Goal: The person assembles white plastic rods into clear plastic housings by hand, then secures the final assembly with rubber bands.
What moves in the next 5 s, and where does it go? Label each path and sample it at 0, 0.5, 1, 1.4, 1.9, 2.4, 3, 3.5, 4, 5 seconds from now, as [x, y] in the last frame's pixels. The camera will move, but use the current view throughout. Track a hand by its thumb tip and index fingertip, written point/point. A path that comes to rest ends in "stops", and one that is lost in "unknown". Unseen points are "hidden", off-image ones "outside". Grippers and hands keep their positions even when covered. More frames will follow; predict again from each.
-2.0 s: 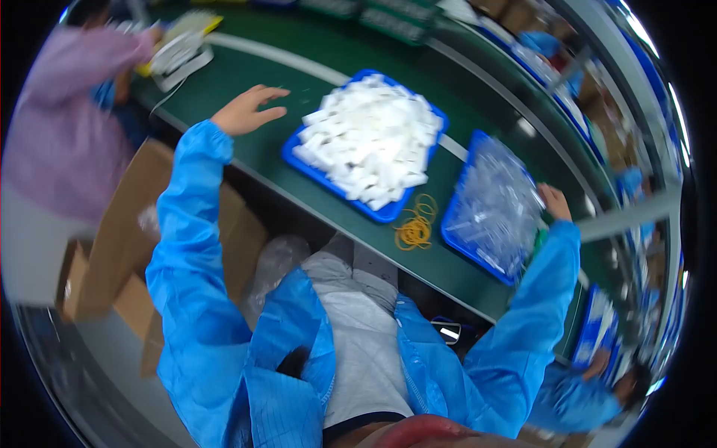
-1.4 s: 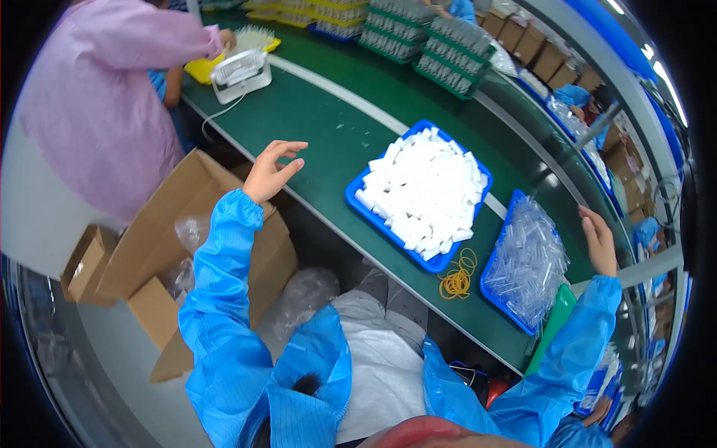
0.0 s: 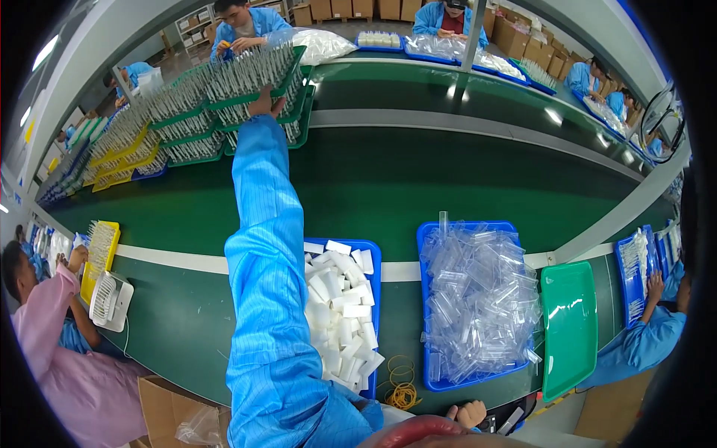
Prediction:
green tray of pronged parts: [253, 78] [259, 76] [236, 62] [143, 185] [178, 316] [198, 321] stops
round base with white rods: hidden hidden hidden hidden hidden hidden hidden [208, 375] [284, 405] [353, 429]
white plastic sleeve: hidden hidden hidden hidden hidden hidden [397, 367] [397, 367] [397, 361] [410, 434]
left hand: [267, 82]/[266, 87] [259, 86]/[265, 89] [223, 92]/[231, 93] [141, 238]/[145, 222] [185, 359]/[178, 345] [214, 386]/[213, 379] [219, 372]/[212, 370] [203, 381]/[204, 366] [264, 405]/[280, 387] [343, 439]/[340, 410]

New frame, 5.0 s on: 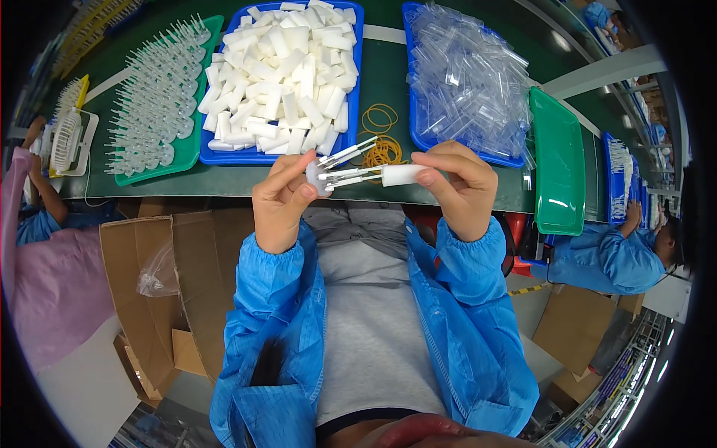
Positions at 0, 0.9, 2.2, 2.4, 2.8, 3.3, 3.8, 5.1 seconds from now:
round base with white rods: [327, 177] [343, 181] [304, 173] [311, 179] [315, 179] [326, 189] [303, 185] [312, 172]
white plastic sleeve: [403, 175] [353, 199] [326, 182] [335, 187] [336, 191] [346, 200] [323, 197] [336, 183]
white plastic sleeve: hidden hidden [381, 140] [381, 159] [385, 170] [347, 188] [317, 187] [332, 173]
left hand: [314, 188]/[311, 152] [334, 195]/[332, 165] [295, 187]/[291, 160] [305, 189]/[300, 160] [306, 191]/[302, 163] [327, 200]/[322, 170] [292, 200]/[296, 166] [313, 191]/[298, 160]
right hand: [419, 172]/[418, 153] [377, 206]/[385, 191] [387, 148]/[393, 119] [387, 169]/[397, 139] [394, 182]/[406, 154] [362, 200]/[363, 179] [331, 147]/[317, 130] [383, 152]/[393, 146]

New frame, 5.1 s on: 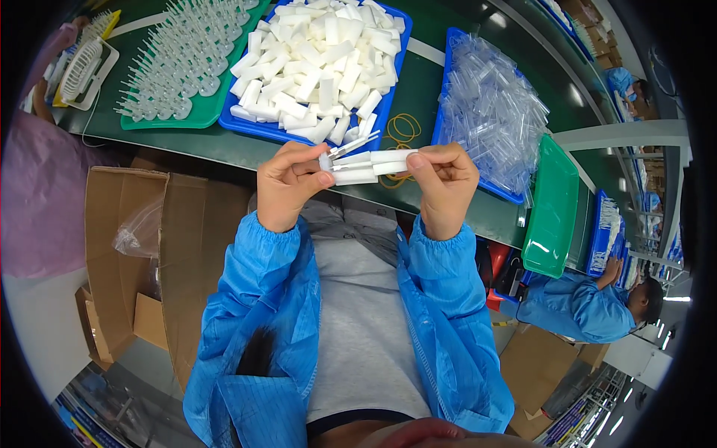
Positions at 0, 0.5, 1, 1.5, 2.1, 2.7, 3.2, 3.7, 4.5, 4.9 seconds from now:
round base with white rods: [334, 161] [339, 172] [345, 182] [346, 190] [324, 170] [318, 159] [326, 166] [336, 176] [338, 185] [343, 190]
white plastic sleeve: [354, 177] [364, 188] [365, 204] [362, 214] [345, 179] [339, 169] [345, 180] [356, 192] [358, 202] [361, 212]
white plastic sleeve: [353, 167] [364, 180] [366, 195] [363, 203] [342, 168] [337, 160] [343, 172] [355, 186] [358, 196] [362, 204]
white plastic sleeve: [393, 161] [372, 167] [368, 189] [360, 191] [340, 160] [336, 151] [344, 163] [353, 175] [357, 188] [362, 192]
white plastic sleeve: hidden hidden hidden hidden [348, 134] [393, 149] [393, 160] [387, 171] [362, 180] [367, 184]
left hand: [331, 180]/[323, 146] [340, 188]/[337, 156] [340, 195]/[344, 164] [343, 201]/[353, 164] [318, 176]/[323, 150] [309, 167]/[311, 141] [318, 174]/[319, 145] [330, 192]/[335, 158] [336, 200]/[340, 165] [338, 196]/[347, 170]
right hand: [411, 158]/[421, 155] [384, 170]/[394, 165] [386, 210]/[381, 188] [384, 217]/[374, 194] [358, 138]/[349, 123] [403, 163]/[407, 155] [407, 167]/[404, 149] [406, 173]/[399, 162] [382, 197]/[380, 182] [385, 198]/[386, 183]

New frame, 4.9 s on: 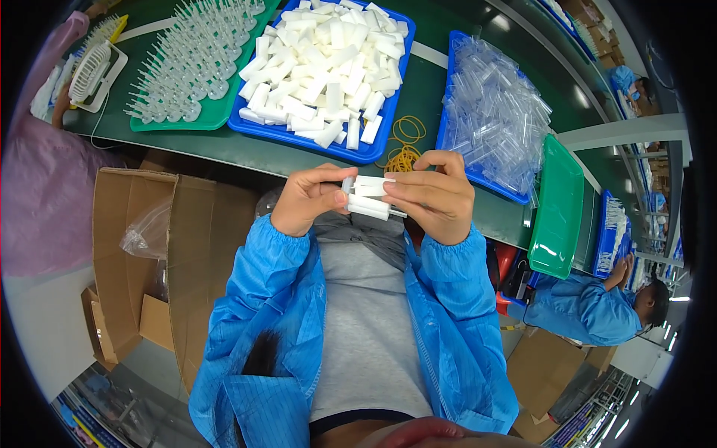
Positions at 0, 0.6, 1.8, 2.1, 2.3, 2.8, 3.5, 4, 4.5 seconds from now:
round base with white rods: [350, 190] [348, 194] [324, 163] [329, 167] [325, 165] [333, 173] [344, 196] [335, 181] [342, 181]
white plastic sleeve: [367, 212] [367, 214] [345, 175] [352, 182] [347, 180] [355, 190] [366, 214] [355, 197] [361, 195]
white plastic sleeve: [369, 204] [368, 207] [344, 168] [351, 175] [346, 173] [354, 184] [367, 208] [357, 189] [361, 188]
white plastic sleeve: [369, 193] [369, 197] [340, 159] [348, 167] [343, 164] [352, 175] [365, 200] hidden hidden
white plastic sleeve: [373, 184] [369, 188] [340, 150] [349, 155] [345, 152] [355, 162] hidden hidden hidden
white plastic sleeve: [371, 130] [371, 130] [388, 126] [395, 143] [401, 143] [398, 156] [367, 190] [356, 170] [364, 166]
left hand: [345, 196]/[354, 171] [343, 203]/[354, 169] [321, 174]/[320, 144] [327, 178]/[327, 148] [322, 177]/[322, 147] [332, 186]/[332, 152] [344, 216]/[349, 175] [332, 194]/[335, 159] [335, 184]/[345, 164]
right hand: [390, 197]/[392, 182] [400, 178]/[393, 162] [403, 137]/[399, 123] [409, 157]/[410, 140] [414, 155]/[416, 140] [413, 166]/[413, 150] [395, 202]/[388, 187] [457, 167]/[451, 147] [482, 162]/[485, 148]

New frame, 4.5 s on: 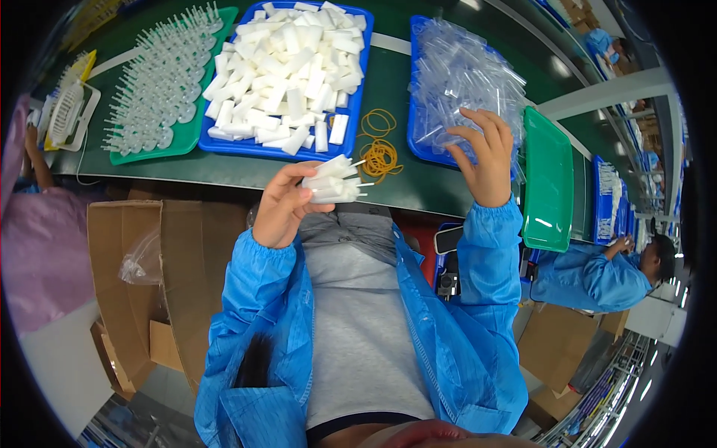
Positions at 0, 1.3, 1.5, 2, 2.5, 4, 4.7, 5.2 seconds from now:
round base with white rods: [314, 186] [313, 190] [315, 191] [315, 192] [306, 194] [314, 213] [324, 206] [324, 199]
clear plastic housing: hidden [357, 188] [361, 193] [363, 188] [360, 193] [359, 210] [336, 204] [351, 200]
left hand: [307, 190]/[314, 169] [329, 197]/[325, 177] [331, 199]/[328, 178] [333, 200]/[331, 179] [333, 203]/[328, 185] [292, 193]/[334, 191] [317, 208]/[329, 163] [336, 208]/[335, 173]
right hand: [456, 145]/[456, 131] [360, 207]/[358, 175] [361, 210]/[363, 177] [368, 202]/[373, 173] [363, 207]/[369, 183] [346, 225]/[355, 198] [447, 134]/[448, 111] [408, 179]/[420, 143]

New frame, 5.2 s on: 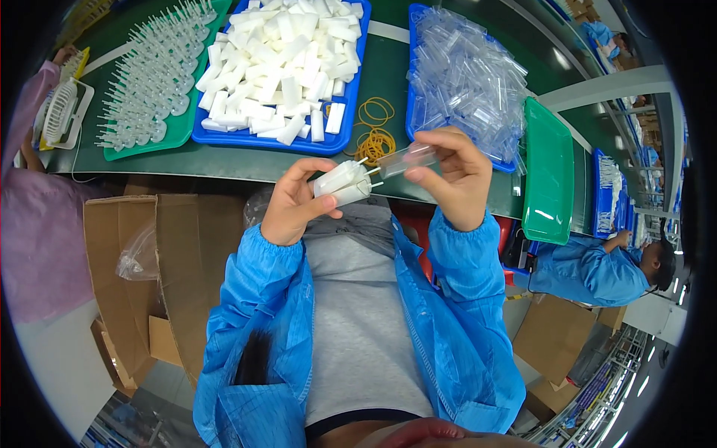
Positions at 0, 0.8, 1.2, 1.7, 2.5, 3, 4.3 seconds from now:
round base with white rods: [322, 190] [320, 192] [316, 189] [316, 190] [316, 192] [318, 192] [307, 193]
clear plastic housing: [350, 192] [349, 202] [348, 198] [347, 201] [346, 200] [348, 200] [344, 209]
clear plastic housing: [407, 159] [376, 178] [373, 181] [376, 187] [371, 189] [373, 187] [347, 188]
left hand: [334, 199]/[332, 163] [343, 199]/[340, 175] [339, 193]/[338, 169] [344, 193]/[343, 176] [342, 195]/[342, 178] [344, 194]/[343, 180] [291, 173]/[318, 166]
right hand: [408, 170]/[421, 133] [379, 188]/[388, 157] [373, 197]/[389, 170] [370, 201]/[386, 178] [370, 202]/[383, 177] [373, 202]/[388, 176] [369, 205]/[367, 183]

